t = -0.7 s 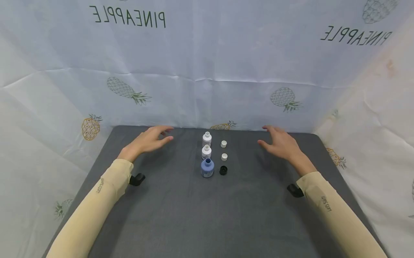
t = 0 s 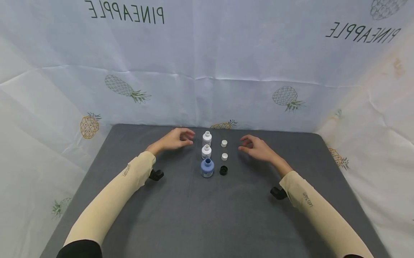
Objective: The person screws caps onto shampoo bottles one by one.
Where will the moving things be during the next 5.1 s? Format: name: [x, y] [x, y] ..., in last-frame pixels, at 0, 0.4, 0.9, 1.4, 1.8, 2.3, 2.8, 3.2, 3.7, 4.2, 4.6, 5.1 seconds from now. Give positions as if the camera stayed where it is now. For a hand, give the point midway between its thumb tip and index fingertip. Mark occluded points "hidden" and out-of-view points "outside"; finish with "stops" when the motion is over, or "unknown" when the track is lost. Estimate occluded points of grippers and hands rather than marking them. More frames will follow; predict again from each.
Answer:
small white shampoo bottle: [207, 139] [207, 139] [208, 139] [206, 137] [198, 136] [194, 136] [196, 133] [199, 131] stops
white screw cap: [224, 143] [224, 143] [224, 143] [224, 143] [224, 143] [224, 143] [226, 139] [222, 132] [218, 131] [213, 131] [214, 130] [213, 128]
left hand: [193, 139] [202, 141] [208, 141] [206, 140] [199, 138] [194, 138] [196, 136] [198, 134] [200, 134] stops
right hand: [241, 144] [235, 144] [234, 145] [230, 144] [227, 142] [224, 144] [225, 141] [222, 135] [217, 133] [211, 133] [212, 132] [213, 128]

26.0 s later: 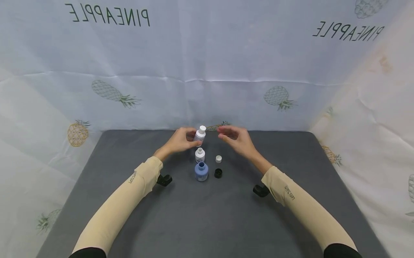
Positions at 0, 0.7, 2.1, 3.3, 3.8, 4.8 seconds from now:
left hand: [201, 139] [203, 143] [196, 147] [199, 158] [199, 158] [194, 156]
right hand: [219, 133] [224, 137] [222, 142] [219, 155] [219, 157] [217, 160]

